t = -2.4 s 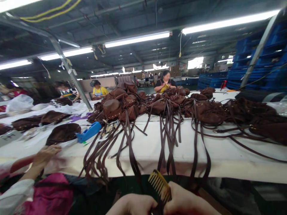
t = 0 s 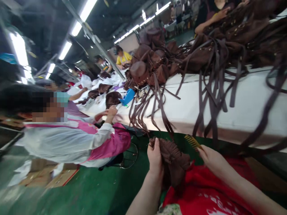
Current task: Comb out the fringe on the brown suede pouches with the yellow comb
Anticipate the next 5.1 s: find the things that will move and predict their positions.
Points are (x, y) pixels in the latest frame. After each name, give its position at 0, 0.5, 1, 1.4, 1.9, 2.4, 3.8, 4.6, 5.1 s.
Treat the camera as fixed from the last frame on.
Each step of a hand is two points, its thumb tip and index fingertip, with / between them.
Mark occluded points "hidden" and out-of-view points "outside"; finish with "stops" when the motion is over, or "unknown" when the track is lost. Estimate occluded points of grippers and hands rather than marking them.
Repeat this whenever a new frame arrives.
yellow wide-tooth comb: (193, 143) (194, 150) (196, 155) (227, 146) (229, 151) (224, 141) (184, 181) (202, 138) (196, 161)
brown suede fringed pouch: (173, 160) (185, 168) (194, 167) (195, 166) (197, 166) (174, 139) (186, 154) (193, 189) (190, 185)
left hand: (158, 139)/(157, 140) (168, 145)/(166, 145) (185, 152)/(180, 148) (184, 154)/(179, 150) (184, 153)/(180, 150) (158, 135)/(158, 132) (183, 137)/(183, 128) (225, 185)/(227, 196) (212, 173)/(215, 183)
right hand: (196, 150)/(195, 154) (207, 155)/(205, 159) (215, 166)/(211, 166) (237, 153)/(238, 156) (241, 160)/(240, 161) (220, 153)/(222, 139) (208, 196)/(202, 188) (204, 158)/(206, 150) (211, 169)/(209, 169)

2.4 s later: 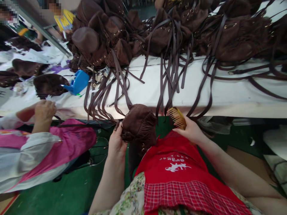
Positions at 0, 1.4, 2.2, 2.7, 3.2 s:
yellow wide-tooth comb: (177, 118) (147, 161) (162, 119) (158, 139) (166, 131)
brown suede fringed pouch: (139, 125) (148, 137) (154, 164) (151, 162) (151, 160)
left hand: (122, 124)/(122, 121) (142, 123)/(142, 113) (175, 153)/(176, 160) (168, 146)/(169, 153) (164, 142)/(165, 150)
right hand: (175, 128)/(176, 117) (164, 165)/(160, 160) (163, 136)/(165, 129) (168, 142)/(167, 142) (173, 134)/(171, 136)

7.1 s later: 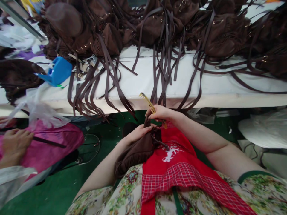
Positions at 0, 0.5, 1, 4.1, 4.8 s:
yellow wide-tooth comb: (148, 103) (156, 118) (157, 110) (217, 69) (207, 49)
brown suede fringed pouch: (137, 152) (140, 151) (141, 152) (87, 15) (87, 15)
left hand: (154, 127)/(157, 128) (150, 125)/(154, 124) (153, 129)/(157, 132) (148, 87)/(143, 84) (147, 85)/(141, 83)
right hand: (150, 118)/(148, 117) (157, 126)/(159, 129) (159, 121)/(157, 116) (218, 78)/(219, 73) (217, 49)/(216, 50)

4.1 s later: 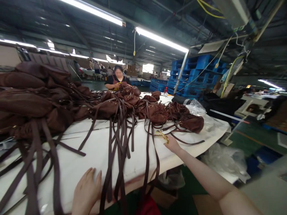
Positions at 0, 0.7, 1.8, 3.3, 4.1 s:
yellow wide-tooth comb: (162, 136) (151, 121) outside (115, 199) outside
brown suede fringed pouch: (157, 114) (157, 114) (131, 192) outside outside
left hand: (100, 175)/(93, 170) (98, 172)/(90, 168) (109, 207)/(105, 204) unknown
right hand: (165, 143)/(164, 139) (156, 121)/(156, 122) outside outside outside

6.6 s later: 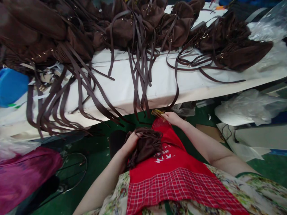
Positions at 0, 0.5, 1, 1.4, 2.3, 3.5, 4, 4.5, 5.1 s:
yellow wide-tooth comb: (157, 113) (152, 132) (152, 138) (155, 130) (148, 125) (149, 119) hidden hidden (140, 133)
brown suede fringed pouch: (144, 146) (144, 149) (142, 147) (143, 146) (139, 146) (136, 146) (136, 147) (136, 147) (132, 147)
left hand: (145, 131)/(149, 133) (146, 138)/(149, 133) (148, 132)/(148, 133) (147, 137)/(148, 132) (146, 137)/(148, 140) (145, 133)/(146, 141) (131, 119)/(134, 116) (147, 135)/(147, 138) (146, 137)/(147, 140)
right hand: (162, 116)/(163, 120) (161, 147)/(149, 135) (159, 149)/(157, 144) (161, 136)/(163, 135) (155, 125)/(155, 128) (153, 121)/(154, 128) unknown

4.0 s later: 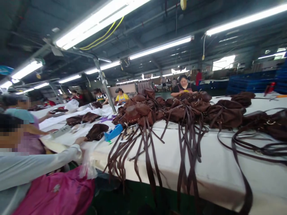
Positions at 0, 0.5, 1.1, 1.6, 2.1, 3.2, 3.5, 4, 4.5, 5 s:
yellow wide-tooth comb: hidden hidden outside outside outside (184, 194) (186, 190) (200, 201) outside (187, 192)
brown suede fringed pouch: outside outside outside outside outside outside (162, 213) outside outside outside
left hand: (178, 196)/(180, 193) outside outside outside outside (141, 186)/(143, 182) (149, 187)/(153, 180) (150, 203)/(153, 202) (192, 206)/(195, 209) outside

